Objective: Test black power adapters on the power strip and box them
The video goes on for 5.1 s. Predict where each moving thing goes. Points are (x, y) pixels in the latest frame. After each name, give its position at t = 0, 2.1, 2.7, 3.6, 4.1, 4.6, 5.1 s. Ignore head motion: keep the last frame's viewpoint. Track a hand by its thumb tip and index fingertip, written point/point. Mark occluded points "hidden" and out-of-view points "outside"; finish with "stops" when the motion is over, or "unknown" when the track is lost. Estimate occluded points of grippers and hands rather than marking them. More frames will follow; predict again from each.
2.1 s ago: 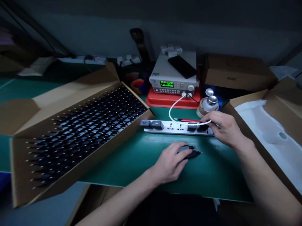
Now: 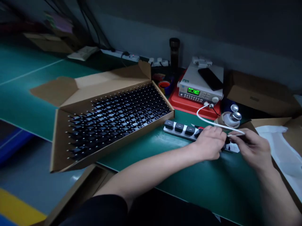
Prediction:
white charging cable: (204, 120) (198, 95) (203, 99) (206, 97) (201, 96) (208, 96) (184, 81)
pair of black power adapters: (193, 132) (193, 132) (193, 132) (193, 132) (193, 130) (202, 137) (176, 161)
pair of black power adapters: (225, 142) (80, 106) (79, 106) hidden hidden hidden hidden
left hand: (221, 148)/(224, 139) (73, 115)/(80, 104) (77, 113)/(79, 105) (81, 100)/(75, 97) (189, 138)/(193, 127) (199, 142)/(200, 131) (173, 181)/(181, 155)
right hand: (233, 136)/(232, 134) (187, 130)/(193, 127) (200, 132)/(203, 133) (200, 132)/(201, 131) (202, 132)/(202, 133) (204, 130)/(204, 130) (165, 118)/(167, 120)

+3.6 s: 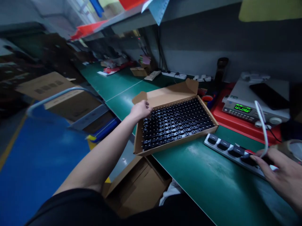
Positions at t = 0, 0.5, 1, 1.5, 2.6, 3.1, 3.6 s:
white charging cable: (260, 116) (254, 115) (264, 116) (234, 99) (229, 100) stops
pair of black power adapters: (243, 154) (239, 151) (253, 163) (224, 181) (145, 113) hidden hidden
left hand: (153, 109)/(149, 107) (236, 159)/(242, 149) (249, 168)/(251, 155) (227, 204)/(233, 177) (142, 119)/(145, 113) (141, 119)/(149, 113) (141, 118)/(147, 110)
right hand: (253, 157)/(255, 157) (258, 158)/(258, 160) (262, 156)/(260, 156) (213, 133)/(214, 135) (200, 170)/(195, 167) (200, 170)/(196, 170) (200, 171)/(197, 171)

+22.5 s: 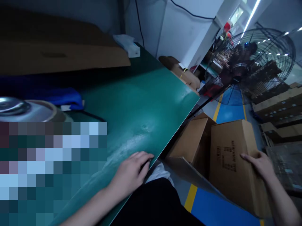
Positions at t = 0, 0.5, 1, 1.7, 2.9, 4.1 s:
printed cardboard box of adapters: (236, 163) (229, 139) (188, 114) (163, 107) (162, 103) (156, 96)
left hand: (148, 162)/(154, 158) (203, 179)/(204, 152) (134, 106)/(153, 109) (125, 111)/(124, 113) (102, 95)/(103, 102) (102, 104)/(100, 103)

